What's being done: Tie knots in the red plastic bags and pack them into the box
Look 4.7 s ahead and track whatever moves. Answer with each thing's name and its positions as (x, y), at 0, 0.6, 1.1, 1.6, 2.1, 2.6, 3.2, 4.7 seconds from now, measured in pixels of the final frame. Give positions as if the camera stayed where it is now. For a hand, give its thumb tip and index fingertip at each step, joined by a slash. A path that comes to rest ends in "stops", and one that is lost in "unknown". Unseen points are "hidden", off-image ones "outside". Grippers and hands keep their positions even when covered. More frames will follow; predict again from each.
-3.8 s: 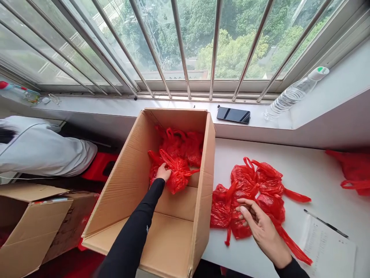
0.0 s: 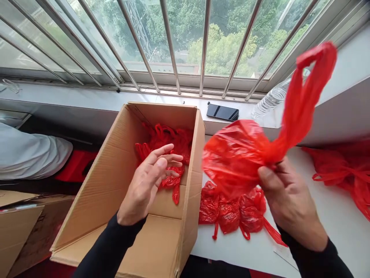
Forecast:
knotted red plastic bag: (237, 158) (183, 179) (184, 176) (185, 173) (184, 175) (183, 176) stops
knotted red plastic bag: (209, 205) (209, 205) (209, 205) (209, 205) (209, 199) (210, 198) (225, 205) (142, 207)
left hand: (163, 159)/(172, 149) (186, 171)/(185, 170) unknown
right hand: (252, 176)/(245, 161) (243, 200)/(241, 198) (216, 213)/(216, 214) (206, 220)/(213, 227) (209, 213)/(212, 220) (211, 209)/(213, 212) (237, 220)/(231, 214) (234, 226)/(227, 220)

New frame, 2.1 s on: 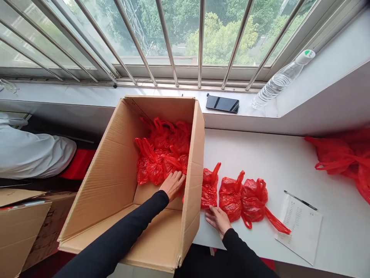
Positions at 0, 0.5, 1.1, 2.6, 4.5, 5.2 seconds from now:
knotted red plastic bag: (209, 191) (210, 189) (226, 195) (144, 201) (141, 196) (141, 196)
knotted red plastic bag: (231, 198) (231, 198) (231, 198) (231, 198) (162, 196) (159, 198)
knotted red plastic bag: (254, 201) (254, 201) (254, 201) (254, 201) (254, 201) (265, 204)
right hand: (209, 204)/(212, 210) (211, 200)/(213, 203) (236, 208)/(231, 203) (233, 214)/(226, 209) (276, 205)/(279, 198) (267, 198)/(267, 199)

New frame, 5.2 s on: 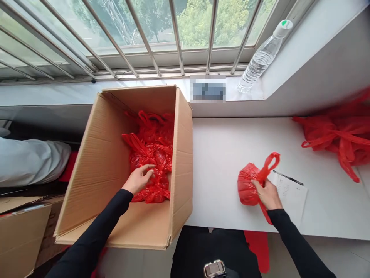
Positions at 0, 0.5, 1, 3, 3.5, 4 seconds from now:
knotted red plastic bag: (250, 185) (154, 192) (165, 191) hidden hidden hidden
knotted red plastic bag: hidden hidden hidden (319, 113) (317, 123) (315, 132)
left hand: (156, 171)/(156, 169) (146, 190)/(156, 166) (163, 175)/(165, 176) unknown
right hand: (253, 179)/(254, 180) (171, 233)/(172, 183) (225, 195)/(222, 189) (273, 162)/(272, 163) unknown

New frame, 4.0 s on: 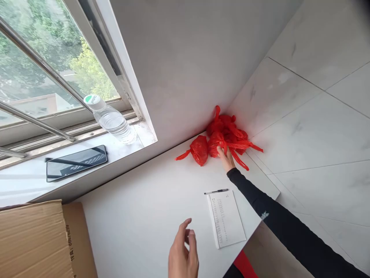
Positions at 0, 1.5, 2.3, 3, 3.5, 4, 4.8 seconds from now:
knotted red plastic bag: hidden (203, 224) (197, 219) (195, 219) (197, 216) (199, 219) (195, 218)
left hand: (193, 228)/(192, 222) (210, 237)/(207, 228) (216, 256)/(216, 247) (211, 253)/(210, 247) (209, 231)/(205, 221) (210, 228)/(204, 219) (205, 229)/(200, 222)

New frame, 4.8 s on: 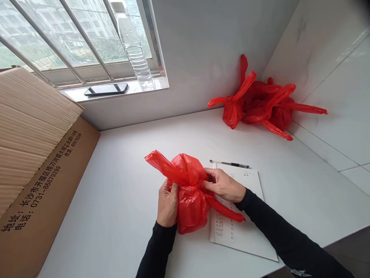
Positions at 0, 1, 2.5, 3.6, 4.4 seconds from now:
knotted red plastic bag: (188, 194) (195, 184) (194, 187) (186, 188) (191, 177)
left hand: (181, 178)/(182, 176) (194, 185)/(192, 184) (194, 187)/(195, 179) (182, 178)/(184, 184) (185, 178)/(188, 172)
right hand: (197, 186)/(192, 179) (199, 178)/(196, 170) (200, 180)/(194, 176) (197, 194)/(190, 185) (197, 184)/(194, 176)

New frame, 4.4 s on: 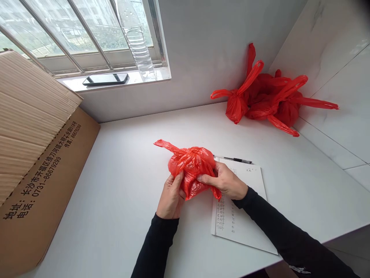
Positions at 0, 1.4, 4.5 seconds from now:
left hand: (186, 171)/(189, 165) (190, 181)/(181, 161) unknown
right hand: (198, 177)/(195, 170) (202, 165)/(195, 173) (195, 209)/(195, 199)

